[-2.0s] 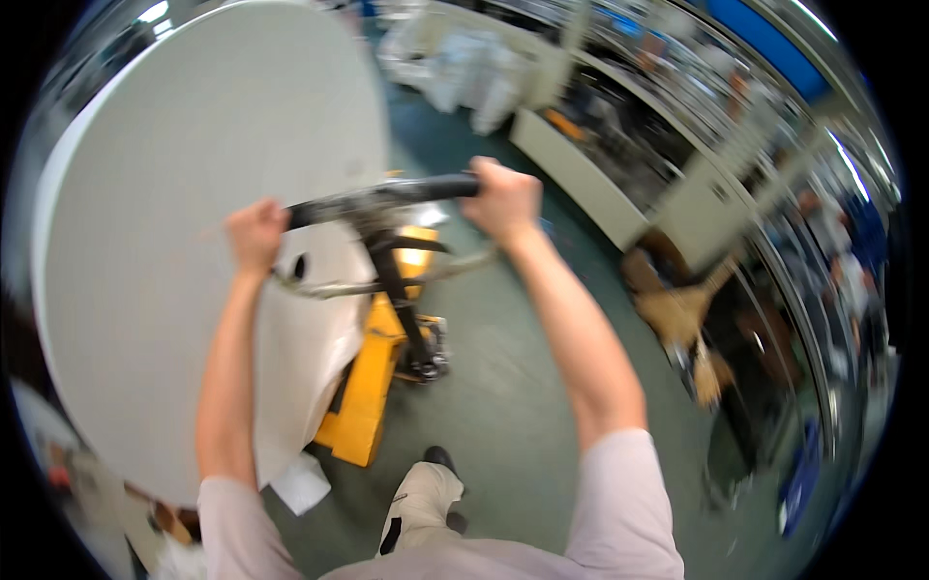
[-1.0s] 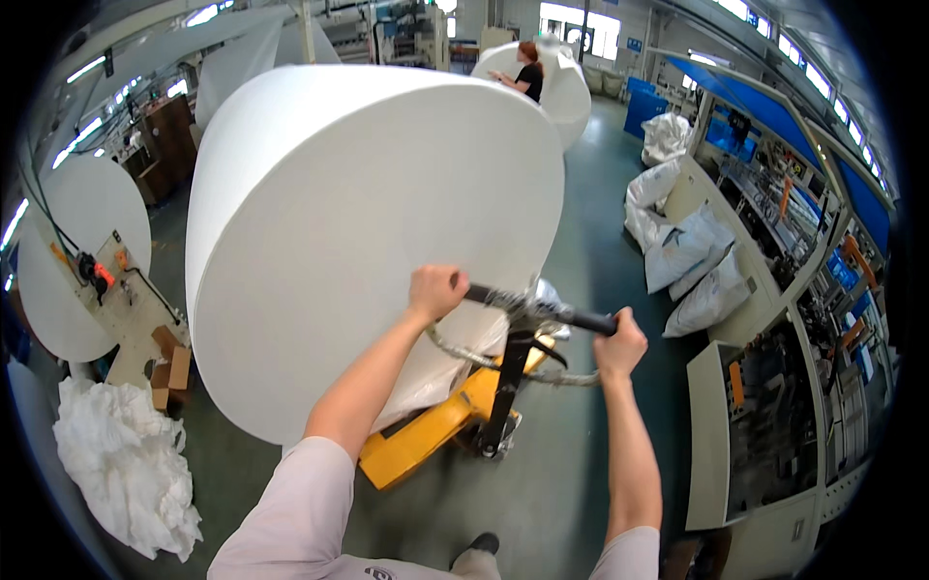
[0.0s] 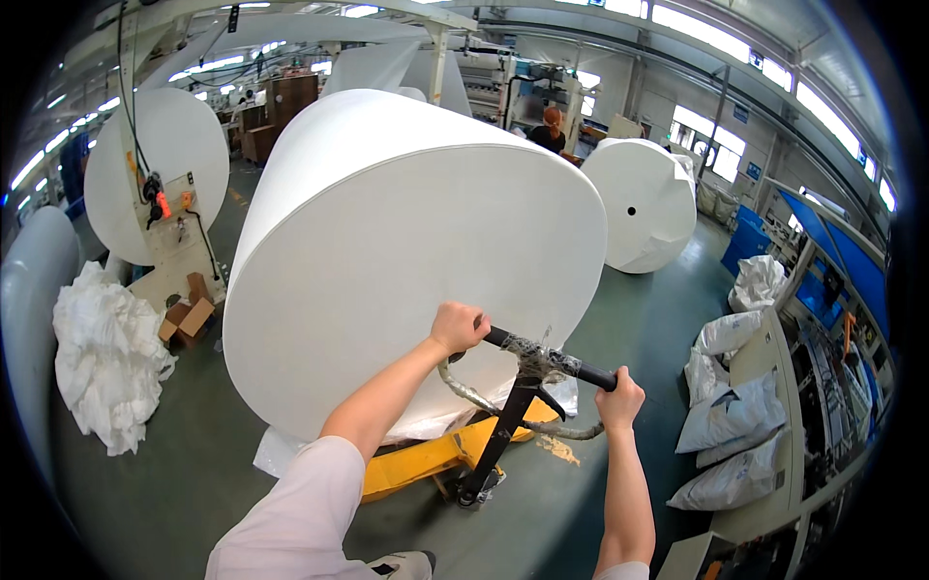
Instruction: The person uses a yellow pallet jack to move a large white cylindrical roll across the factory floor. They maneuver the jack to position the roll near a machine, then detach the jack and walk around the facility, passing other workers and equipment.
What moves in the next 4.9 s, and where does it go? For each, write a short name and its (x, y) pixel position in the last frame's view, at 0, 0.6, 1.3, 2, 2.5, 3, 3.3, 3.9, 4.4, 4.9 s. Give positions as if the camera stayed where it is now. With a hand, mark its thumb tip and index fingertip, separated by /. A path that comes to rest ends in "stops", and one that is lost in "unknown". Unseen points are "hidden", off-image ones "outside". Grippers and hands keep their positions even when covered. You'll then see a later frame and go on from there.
yellow pallet jack: (467, 442) (514, 379) (533, 333) (504, 297) (503, 271) (489, 251) (471, 247) (450, 232) (451, 214) (451, 206)
large white paper roll: (406, 261) (456, 228) (485, 207) (446, 183) (457, 173) (446, 164) (419, 162) (398, 156) (413, 143) (417, 141)
left hand: (486, 319)/(474, 325) (492, 284)/(483, 291) (467, 255)/(460, 265) (462, 229)/(454, 240) (443, 212)/(438, 220) (433, 196)/(428, 204) (428, 194)/(421, 203) (418, 183)/(413, 191) (404, 175)/(399, 182) (387, 170)/(383, 177)
right hand: (610, 383)/(616, 379) (601, 313)/(606, 312) (559, 265)/(564, 264) (537, 237)/(542, 237) (519, 223)/(523, 220) (505, 207)/(508, 203) (496, 203)/(499, 200) (482, 190)/(484, 188) (465, 181)/(467, 179) (449, 172)/(451, 169)

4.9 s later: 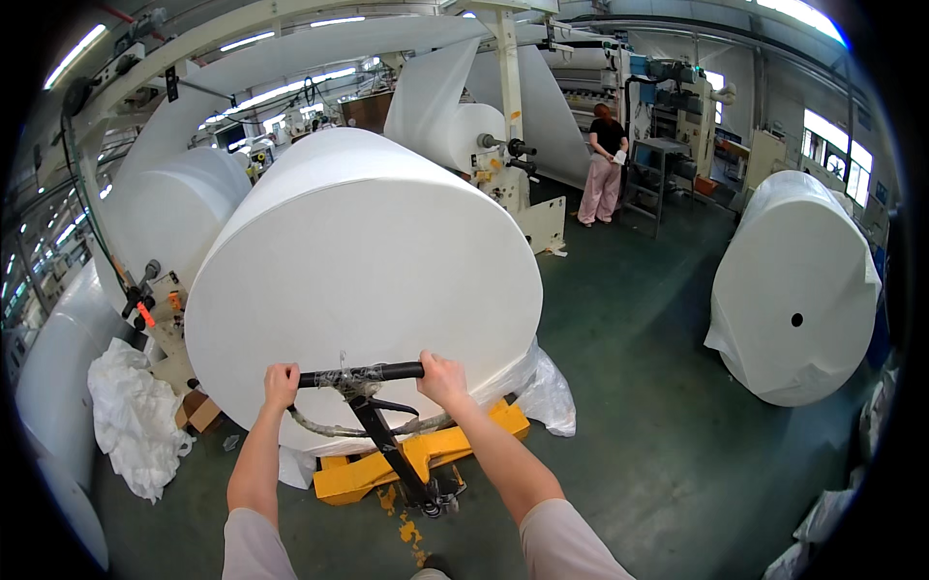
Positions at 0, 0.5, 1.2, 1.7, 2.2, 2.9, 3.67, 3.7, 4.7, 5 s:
yellow pallet jack: (409, 454) (398, 412) (367, 395) (381, 363) (403, 345) (420, 353) (429, 369) (432, 366) (407, 333) (416, 285)
large white paper roll: (363, 290) (356, 264) (322, 266) (351, 248) (369, 234) (385, 248) (373, 266) (375, 263) (362, 229) (386, 208)
left hand: (296, 367)/(294, 377) (299, 332)/(297, 341) (307, 317)/(306, 328) (310, 298)/(306, 308) (296, 291)/(297, 308) (283, 301)/(285, 314) (305, 289)/(296, 305) (307, 288)/(298, 305) (306, 266)/(300, 282) (315, 264)/(309, 280)
right hand: (425, 367)/(428, 364) (420, 325)/(423, 322) (414, 311)/(415, 308) (412, 289)/(413, 286) (398, 283)/(400, 278) (396, 286)/(396, 278) (448, 300)/(451, 303) (473, 292)/(477, 310) (526, 214)/(506, 257) (541, 199)/(512, 232)

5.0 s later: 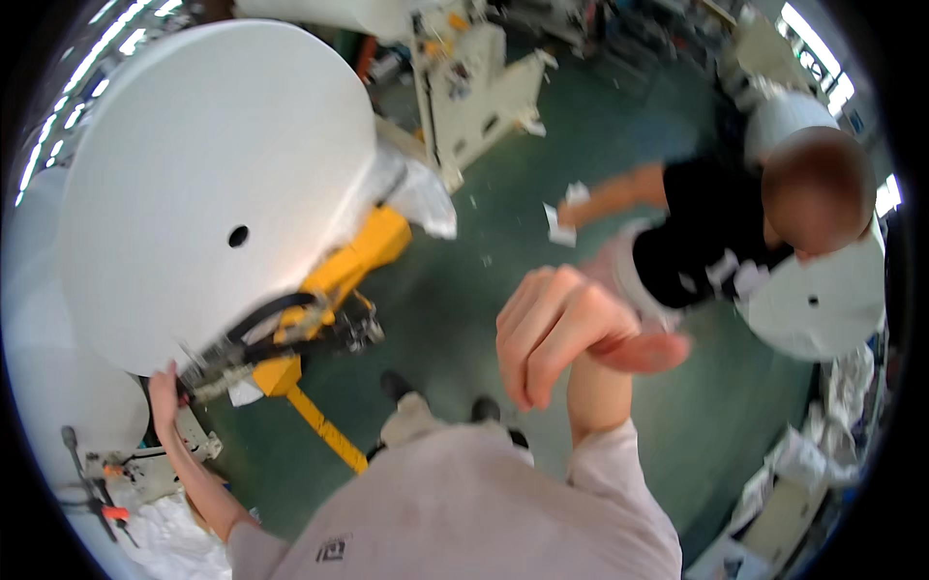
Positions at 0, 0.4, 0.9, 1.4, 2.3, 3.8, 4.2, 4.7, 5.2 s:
yellow pallet jack: (319, 300) (257, 272) (217, 237) (215, 216) (200, 228) (231, 158) (236, 195) (302, 223) (304, 251)
large white paper roll: (221, 196) (166, 176) (141, 165) (152, 159) (139, 164) (206, 178) stops
left hand: (165, 363)/(173, 393) (205, 367)/(211, 393) (151, 218)/(157, 235) (147, 209)/(152, 221) (167, 195)/(163, 214) (150, 225)/(151, 237) (217, 299)/(210, 324) (284, 332)/(286, 367) (366, 377)/(360, 410)
right hand: (710, 334)/(562, 387) (271, 302)/(280, 280) (210, 138)/(224, 139) (200, 130)/(211, 131) (207, 130)/(215, 133) (206, 152)/(220, 155) (261, 232)/(284, 234) (325, 293)/(341, 291) (399, 334)/(415, 331)

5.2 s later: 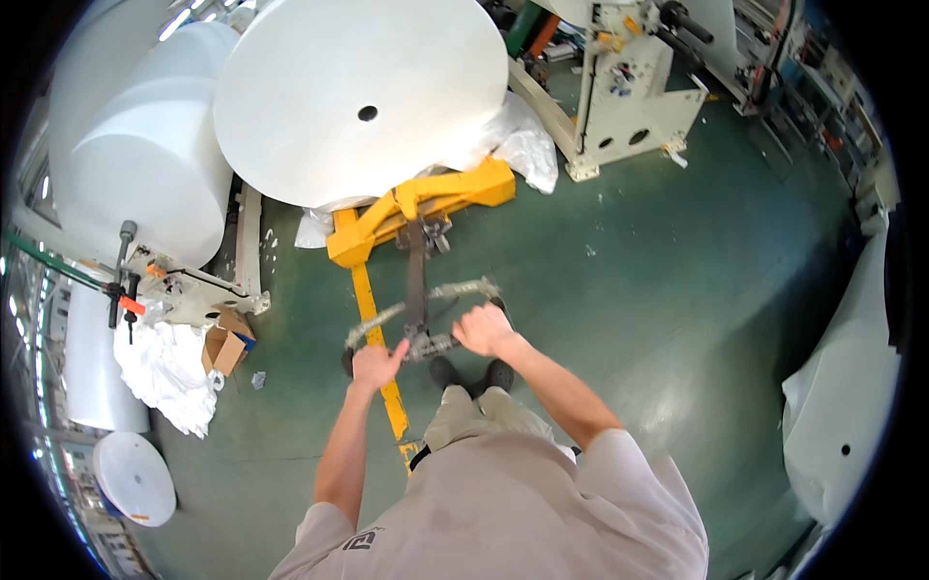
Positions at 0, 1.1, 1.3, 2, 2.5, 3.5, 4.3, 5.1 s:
yellow pallet jack: (412, 207) (401, 189) (452, 207) (514, 287) (543, 378) (569, 359) (493, 166) (493, 166)
left hand: (407, 345)/(388, 365) (399, 274)/(371, 280) (445, 277)/(428, 299) (488, 395)/(472, 406) (526, 489)/(509, 482) (377, 393)/(374, 389) (624, 290)/(613, 286) (636, 170)/(633, 173)
right hand: (456, 326)/(473, 330) (437, 252)/(458, 260) (441, 308)/(461, 311) (489, 427)/(488, 413) (520, 504)/(520, 496) (695, 514)/(691, 517) (734, 344)/(730, 346) (724, 178)/(722, 182)

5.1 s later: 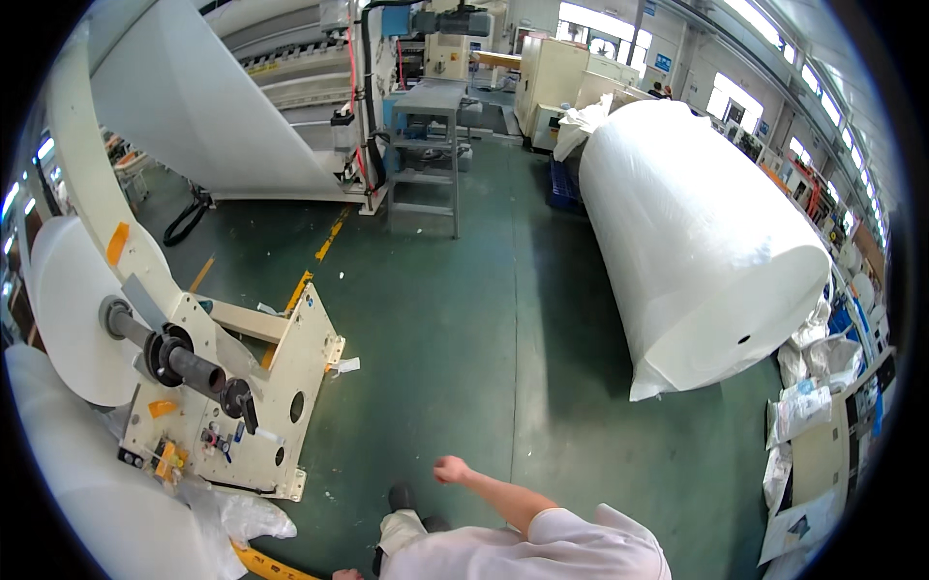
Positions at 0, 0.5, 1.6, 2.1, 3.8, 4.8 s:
left hand: (362, 572)/(364, 576) (356, 423)/(355, 424) (459, 212)/(455, 213) (493, 167)/(491, 169) (467, 107)/(468, 109) (455, 98)/(458, 100)
right hand: (438, 475)/(439, 479) (505, 446)/(508, 451) (542, 244)/(541, 246) (550, 174)/(549, 175) (493, 108)/(493, 109) (432, 104)/(433, 103)

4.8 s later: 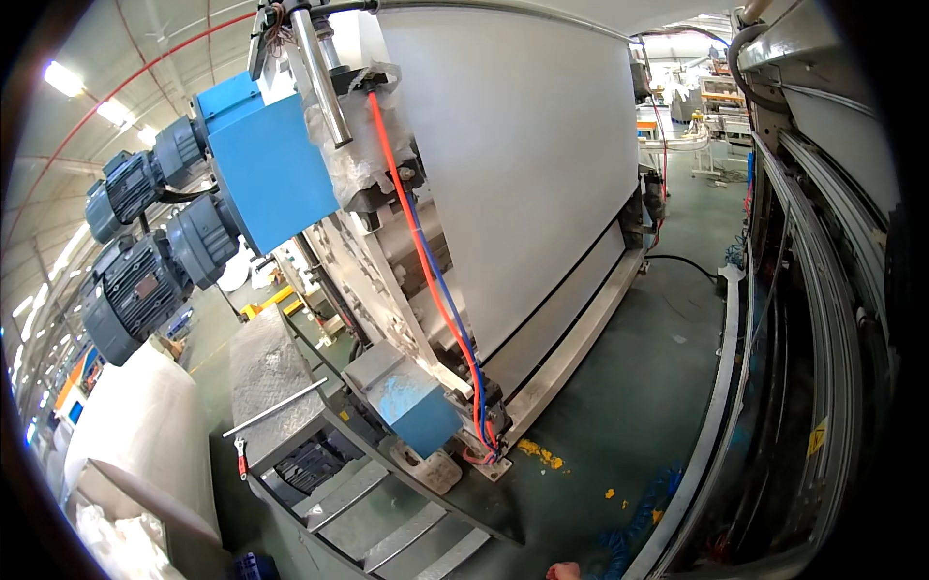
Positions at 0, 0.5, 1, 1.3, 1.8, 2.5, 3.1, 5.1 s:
left hand: outside outside outside outside outside (191, 478)/(194, 483) (195, 437)/(196, 438) (207, 315)/(208, 318)
right hand: (551, 569)/(550, 573) (526, 578)/outside outside (167, 531)/(168, 543) (98, 410)/(93, 422) (219, 400)/(222, 392) (224, 358)/(228, 364) (222, 272)/(228, 272)

